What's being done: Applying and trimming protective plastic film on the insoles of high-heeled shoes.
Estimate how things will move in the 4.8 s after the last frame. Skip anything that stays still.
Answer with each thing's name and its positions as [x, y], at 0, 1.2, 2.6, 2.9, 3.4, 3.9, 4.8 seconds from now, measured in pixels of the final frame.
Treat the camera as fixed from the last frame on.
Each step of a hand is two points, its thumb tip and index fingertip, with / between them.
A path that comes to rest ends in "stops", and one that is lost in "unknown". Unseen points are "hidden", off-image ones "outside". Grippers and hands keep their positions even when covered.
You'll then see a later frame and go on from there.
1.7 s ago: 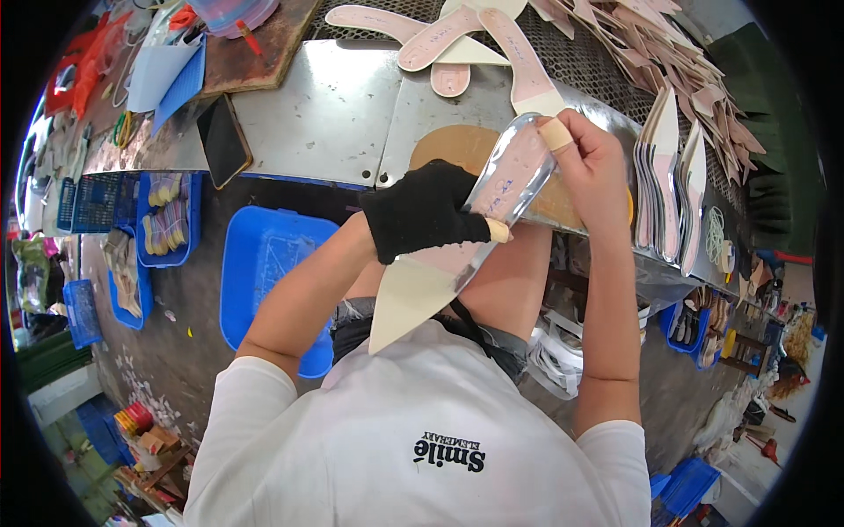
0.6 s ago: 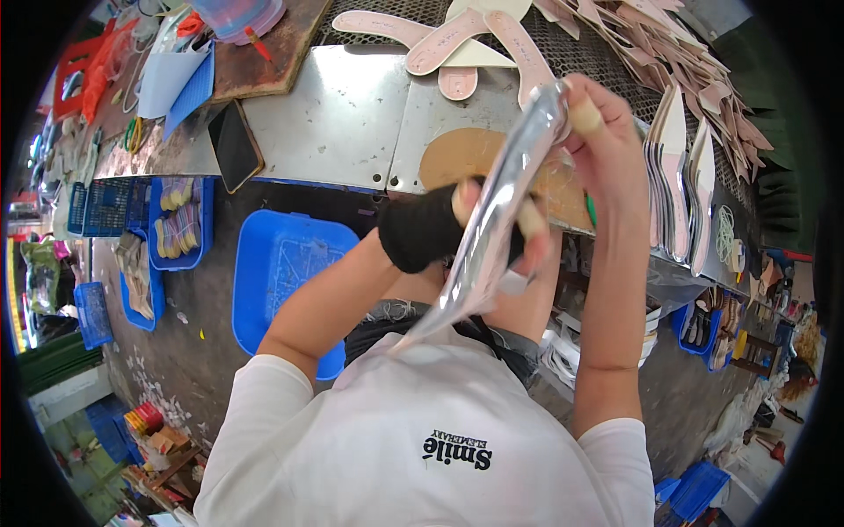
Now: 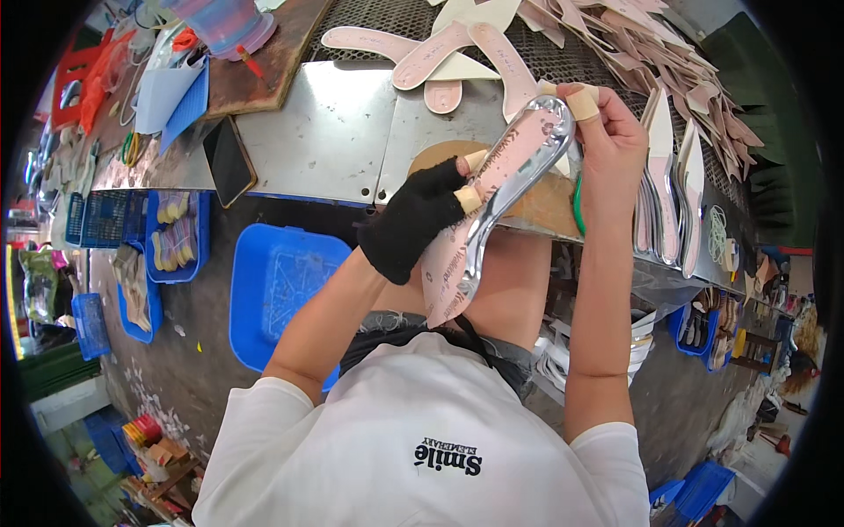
pink insole with silver edging: [494, 198] [487, 192] [532, 193] [516, 218] [653, 168] hidden hidden
silver film strip: hidden hidden hidden hidden [482, 201] [471, 194] [344, 100]
left hand: [480, 189]/[491, 161] [472, 238]/[469, 212] [513, 233]/[512, 217] [500, 195]/[515, 200] [465, 150]/[477, 140] [486, 176]/[505, 162] outside
right hand: [557, 104]/[554, 78] [566, 85]/[556, 96] [552, 181]/[540, 173] [569, 204]/[568, 182] [654, 186]/[654, 173] [487, 202]/[480, 172] [414, 207]/[407, 197]

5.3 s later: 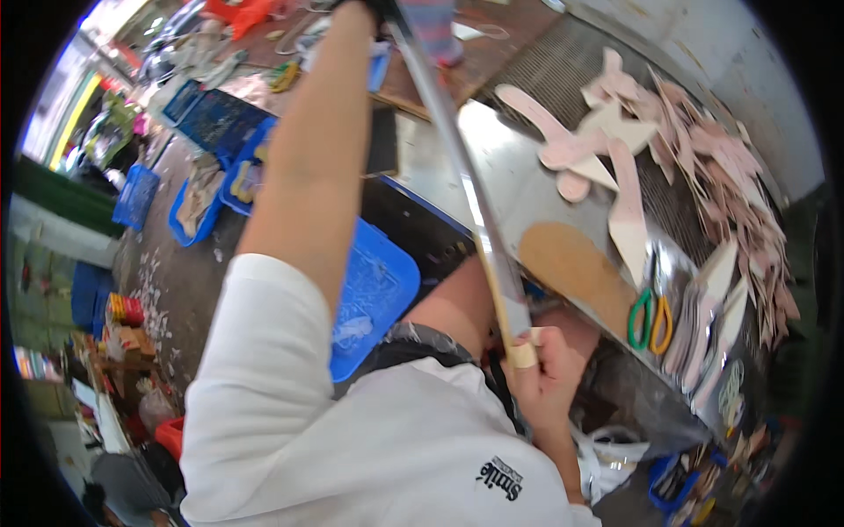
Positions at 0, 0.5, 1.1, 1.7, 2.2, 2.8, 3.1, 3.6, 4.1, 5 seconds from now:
pink insole with cream pointed toe: [626, 208] [625, 203] [642, 193] [661, 212] [640, 244] [627, 244] [593, 229] [569, 247] [566, 248] [572, 259]
silver film strip: [464, 178] [506, 235] [504, 228] [503, 218] [538, 293] [565, 337] [562, 311] [568, 311] [572, 292] [580, 293]
pink insole with cream pointed toe: [591, 142] [591, 142] [610, 123] [608, 153] [616, 165] stops
left hand: outside [580, 189]/[581, 179] [560, 164]/[568, 156] [557, 157]/[560, 145] [631, 254]/[643, 246] [662, 214]/[659, 195] [572, 179]/[564, 125] [550, 222]/[562, 206] [555, 223]/[564, 203] [564, 234]/[580, 215]
right hand: [514, 341]/[517, 341] [634, 193]/[647, 194] [653, 149]/[643, 140] [637, 237]/[627, 205] [618, 282]/[622, 257] [635, 314]/[629, 308] [615, 299]/[618, 290] [605, 265]/[606, 259] [583, 235]/[587, 228] [593, 240]/[597, 229]

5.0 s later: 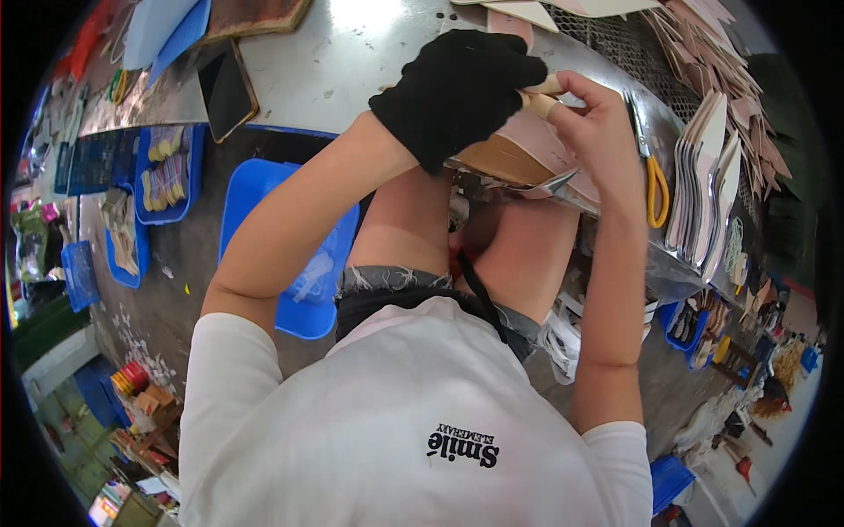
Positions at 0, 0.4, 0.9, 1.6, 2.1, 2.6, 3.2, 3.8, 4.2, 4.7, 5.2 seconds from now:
pink insole with cream pointed toe: [527, 134] [527, 134] [533, 142] [558, 162] [536, 205] [498, 270] [507, 177] [506, 159] [499, 166] [484, 153] [459, 164]
silver film strip: [554, 182] [554, 187] [540, 190] [585, 167] [576, 226] [604, 246] [591, 92] [530, 65] [548, 74] [544, 138] [530, 168]
left hand: [507, 104]/[525, 73] [497, 98]/[523, 92] [515, 120]/[552, 107] [535, 152]/[561, 134] [545, 197]/[558, 168] [504, 300]/[460, 292] [535, 148]/[534, 160] [502, 56]/[515, 56] [547, 134]/[549, 102] [489, 68]/[509, 82] [490, 135]/[491, 100]
right hand: [552, 103]/[553, 86] [565, 131]/[567, 117] [559, 147]/[569, 138] [606, 188]/[613, 179] [592, 199]/[604, 188] [670, 238]/[650, 247] [589, 194]/[595, 182] [543, 166]/[562, 155] [552, 140]/[547, 131] [560, 169]/[558, 155] [639, 160]/[638, 141]

